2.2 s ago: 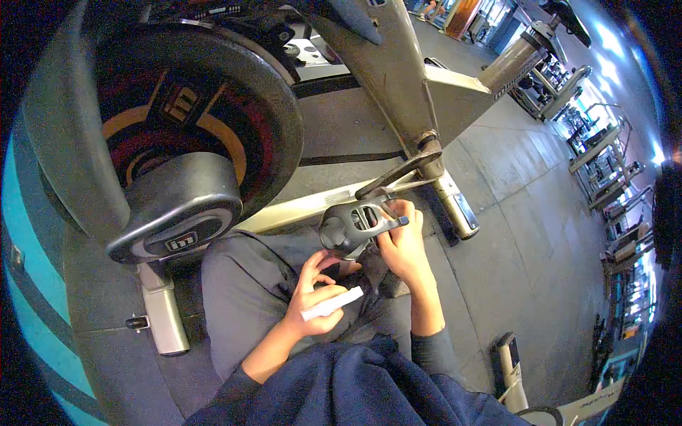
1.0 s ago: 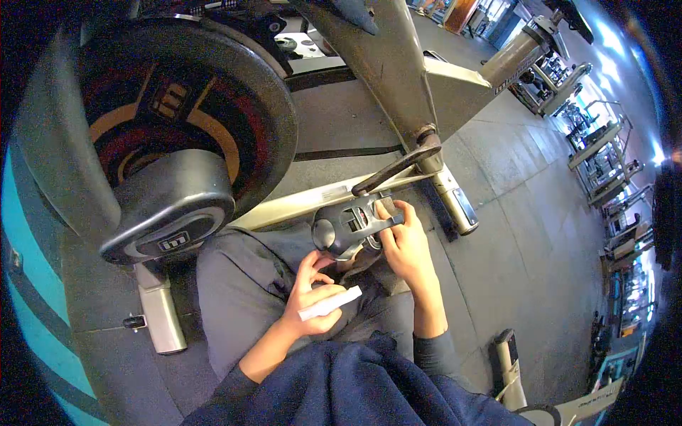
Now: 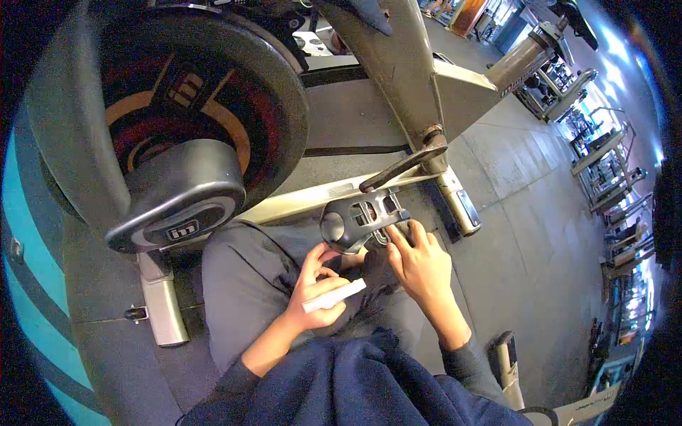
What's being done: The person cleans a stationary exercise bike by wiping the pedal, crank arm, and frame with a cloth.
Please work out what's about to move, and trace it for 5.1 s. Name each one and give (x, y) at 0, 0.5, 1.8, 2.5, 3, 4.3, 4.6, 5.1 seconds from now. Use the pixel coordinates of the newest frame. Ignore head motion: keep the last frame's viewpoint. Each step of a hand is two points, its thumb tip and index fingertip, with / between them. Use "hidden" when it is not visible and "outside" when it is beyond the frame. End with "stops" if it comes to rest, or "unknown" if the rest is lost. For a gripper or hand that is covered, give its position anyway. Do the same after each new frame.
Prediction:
grey-green cleaning cloth: (386, 273) (383, 273) (390, 277) (392, 277) (412, 267) (385, 275) stops
right hand: (392, 246)/(393, 229) (378, 238)/(386, 214) (376, 235)/(390, 221) (375, 249)/(398, 222) (432, 270)/(437, 240) (379, 231)/(383, 211) (384, 229)/(386, 218) (384, 225)/(388, 222)

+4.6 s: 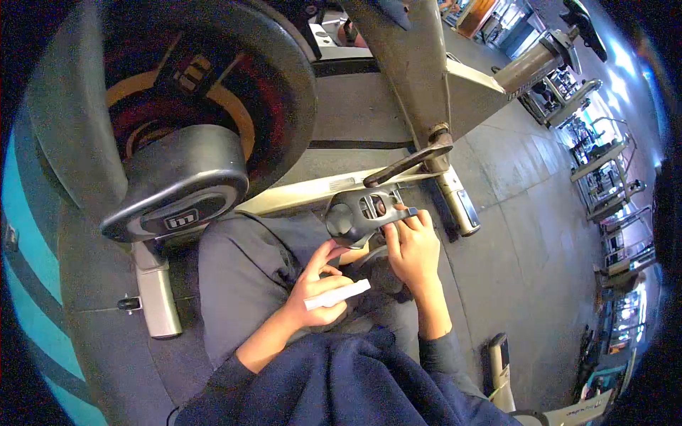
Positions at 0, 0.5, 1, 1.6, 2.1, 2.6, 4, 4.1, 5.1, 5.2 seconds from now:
grey-green cleaning cloth: (384, 273) (382, 274) (382, 273) (387, 273) (382, 271) (426, 279) stops
right hand: (387, 226)/(389, 215) (388, 222)/(391, 219) (394, 234)/(395, 224) (396, 236)/(391, 224) (393, 241)/(390, 229) (370, 273)/(362, 240) (370, 252)/(353, 218) (366, 244)/(352, 211) (362, 246)/(353, 208) (365, 242)/(353, 204)

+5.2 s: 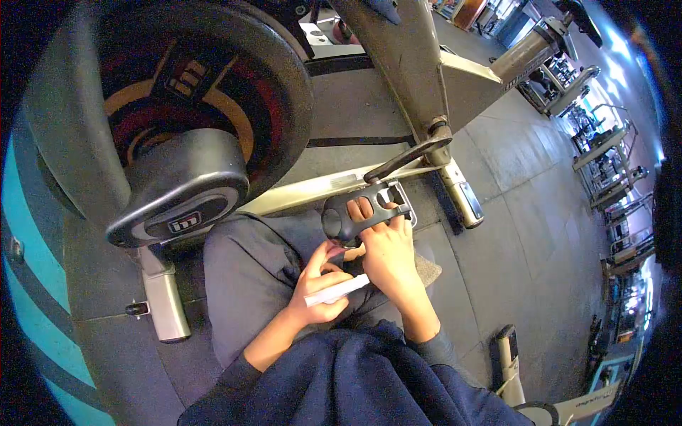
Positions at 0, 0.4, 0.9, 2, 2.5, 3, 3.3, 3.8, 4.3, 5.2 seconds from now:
right hand: (368, 238)/(354, 200) (374, 256)/(363, 226) (374, 257)/(360, 219) (375, 259)/(357, 238) (389, 249)/(369, 228) (372, 246)/(358, 214) (374, 233)/(367, 200) (378, 227)/(374, 203) (356, 243)/(352, 215) (348, 250)/(341, 228)

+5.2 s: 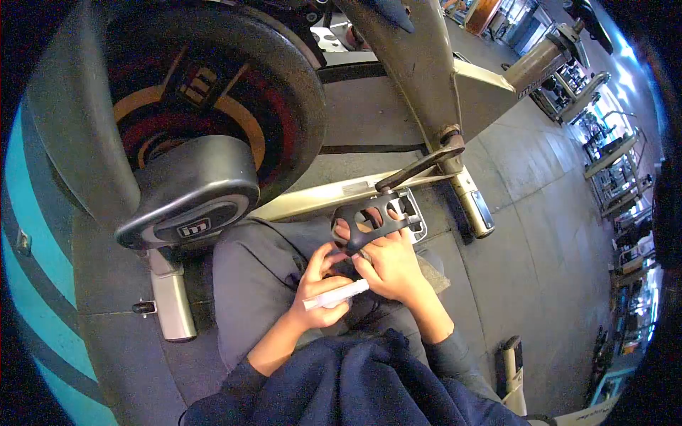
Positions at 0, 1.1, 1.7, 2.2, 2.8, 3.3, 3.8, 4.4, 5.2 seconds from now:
clear spray bottle with white trigger head: (336, 297) (337, 297) (337, 296) (338, 298) (337, 297) (338, 297) (337, 297) (338, 291) (371, 328)
grey-green cleaning cloth: (435, 278) (435, 278) (435, 278) (435, 278) (435, 278) (435, 278) (435, 278) (469, 279) (473, 315)
bike pedal with black toe cage: (374, 220) (375, 221) (375, 221) (374, 221) (373, 222) (374, 222) (375, 222) (386, 224) (427, 228)
left hand: (343, 301)/(355, 285) (342, 302)/(357, 287) (344, 303)/(358, 287) (343, 302)/(357, 285) (343, 301)/(355, 284) (342, 302)/(357, 287) (342, 301)/(358, 285) (346, 298)/(356, 281) (381, 329)/(404, 308)
right hand: (357, 259)/(351, 237) (361, 237)/(359, 219) (352, 245)/(345, 236) (365, 238)/(360, 217) (372, 264)/(366, 249) (356, 250)/(343, 231) (379, 266)/(363, 254) (530, 277)/(514, 250) (460, 271)/(469, 264)

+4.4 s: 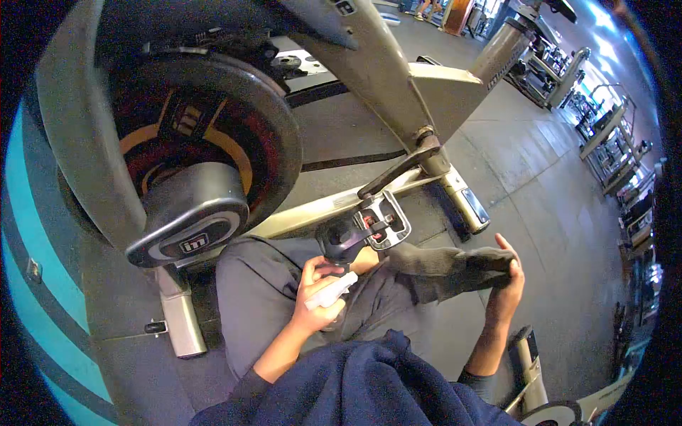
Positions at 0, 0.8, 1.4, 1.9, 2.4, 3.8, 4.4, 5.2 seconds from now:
clear spray bottle with white trigger head: (330, 295) (355, 321) (343, 326) (330, 314) (333, 314) hidden (321, 297) (341, 289)
grey-green cleaning cloth: (453, 269) (454, 299) (398, 278) (395, 288) (396, 287) (380, 279) (449, 325) (435, 251)
bike pedal with black toe cage: (368, 227) (387, 221) stops
left hand: (339, 301)/(347, 284) (367, 323)/(385, 300) (350, 336)/(375, 310) (338, 321)/(355, 294) (341, 320)/(356, 294) (338, 321)/(351, 295) (323, 322)/(364, 296) (354, 284)/(359, 245)
right hand: (516, 259)/(498, 236) (428, 257)/(437, 250) (395, 251)/(403, 244) (359, 403)/(382, 377) (349, 399)/(355, 387) (376, 357)/(361, 325) (462, 347)/(449, 341) (402, 263)/(416, 230)

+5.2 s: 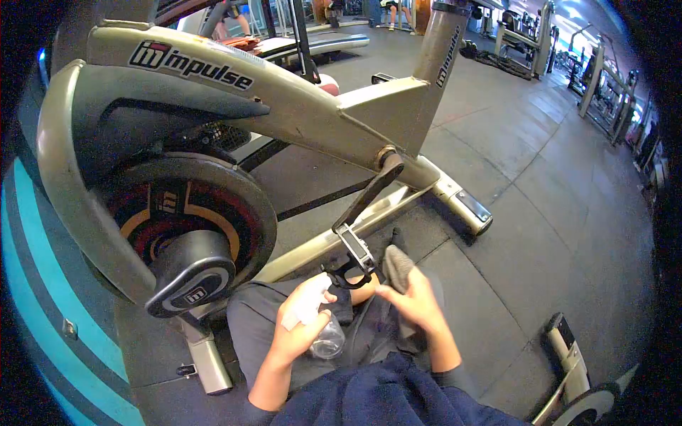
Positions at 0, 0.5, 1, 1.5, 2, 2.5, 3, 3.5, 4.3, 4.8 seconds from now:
clear spray bottle with white trigger head: (314, 319) (312, 311) (317, 282) (328, 273) (330, 276) (326, 280) (333, 291) stops
grey-green cleaning cloth: (400, 272) (374, 266) (371, 269) (370, 268) (372, 267) (372, 268) (410, 256) (365, 217) (364, 220) (419, 228)
left hand: (327, 314)/(326, 279) (324, 309)/(313, 269) (327, 287)/(327, 247) (332, 280)/(335, 244) (337, 282)/(338, 247) (334, 284)/(337, 250) (341, 297)/(352, 267) (346, 294)/(354, 270) stops
right hand: (379, 287)/(392, 252) (367, 290)/(371, 282) (369, 294)/(371, 287) (366, 292)/(368, 288) (368, 291)/(366, 285) (367, 292)/(368, 286) (402, 269)/(404, 247) (362, 236)/(369, 237) (362, 235)/(371, 241) (406, 255)/(413, 245)

